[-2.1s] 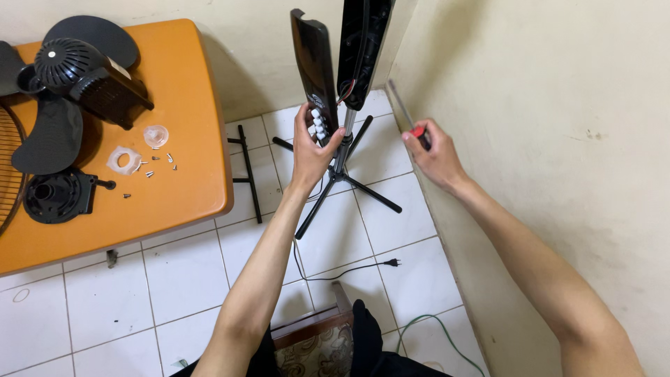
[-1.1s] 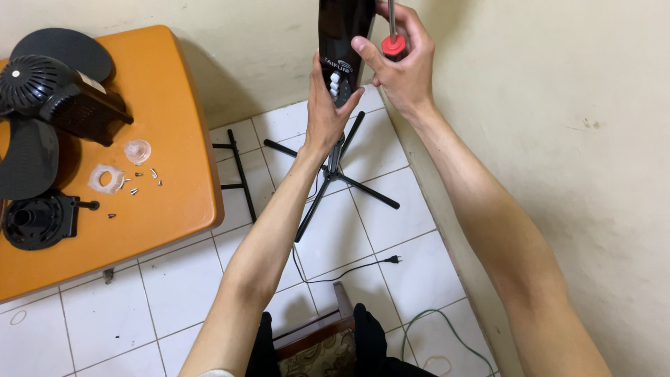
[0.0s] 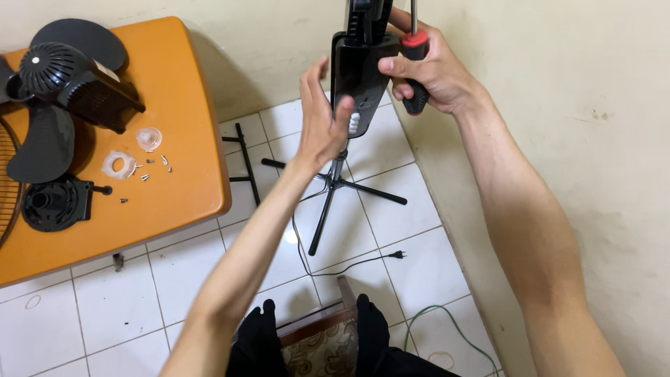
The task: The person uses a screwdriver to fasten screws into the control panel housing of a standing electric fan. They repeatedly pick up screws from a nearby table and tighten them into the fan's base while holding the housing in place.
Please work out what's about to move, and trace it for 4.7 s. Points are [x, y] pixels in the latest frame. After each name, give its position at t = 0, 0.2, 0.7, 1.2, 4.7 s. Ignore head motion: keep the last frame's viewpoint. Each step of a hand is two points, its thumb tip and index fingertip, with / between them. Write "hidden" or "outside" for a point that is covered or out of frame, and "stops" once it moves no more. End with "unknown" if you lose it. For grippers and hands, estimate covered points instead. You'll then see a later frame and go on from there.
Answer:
red and black screwdriver: [415, 42] [403, 54] [412, 59] [407, 58] [395, 38]
black control panel cover with white buttons: [361, 82] [351, 88] [357, 88] [347, 79] [346, 82]
left hand: [356, 93]/[320, 52] [353, 31]/[348, 6] [368, 65]/[351, 18] [344, 63]/[321, 31] [346, 56]/[328, 19]
right hand: [381, 67]/[370, 9] [367, 70]/[367, 18] [376, 64]/[383, 52] [370, 50]/[386, 34] [364, 26]/[386, 26]

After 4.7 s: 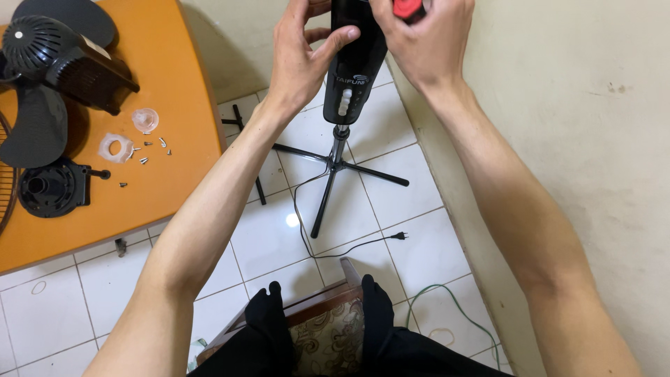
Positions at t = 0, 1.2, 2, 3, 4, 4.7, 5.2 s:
red and black screwdriver: [408, 8] [421, 43] [424, 35] [425, 33] [408, 44] [398, 75] [390, 92]
black control panel cover with white buttons: [356, 58] [360, 42] [361, 38] [364, 35] [360, 37] [362, 33] [366, 39]
left hand: [356, 29]/outside [360, 51]/outside [360, 40]/outside [362, 43]/outside [358, 66]/outside [350, 76]/[339, 22] [344, 97]/[345, 50]
right hand: outside [388, 30]/[396, 7] [389, 21]/[398, 4] [392, 20]/outside [374, 40]/outside [370, 75]/[377, 49] [365, 86]/[368, 80]

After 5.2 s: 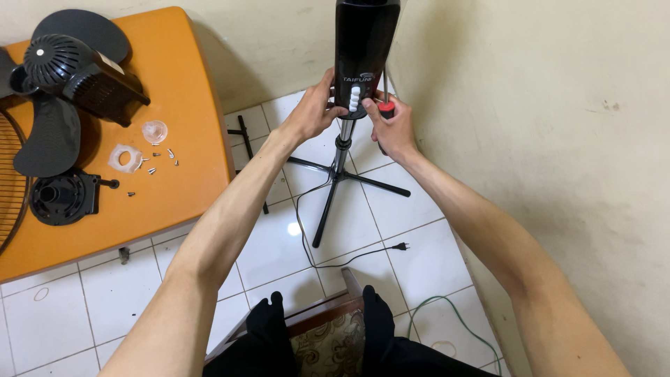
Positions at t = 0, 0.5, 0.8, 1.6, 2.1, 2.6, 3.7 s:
red and black screwdriver: [386, 107] [385, 113] [384, 112] [398, 89] stops
left hand: [342, 111]/[344, 67] [343, 118]/[337, 89] [343, 117]/[336, 100] [352, 95]/[333, 31] [351, 102]/[331, 29] [351, 110]/[330, 35] [350, 105]/[328, 36]
right hand: [363, 101]/[365, 95] [363, 114]/[368, 101] [361, 113]/[367, 108] [372, 85]/[376, 67] stops

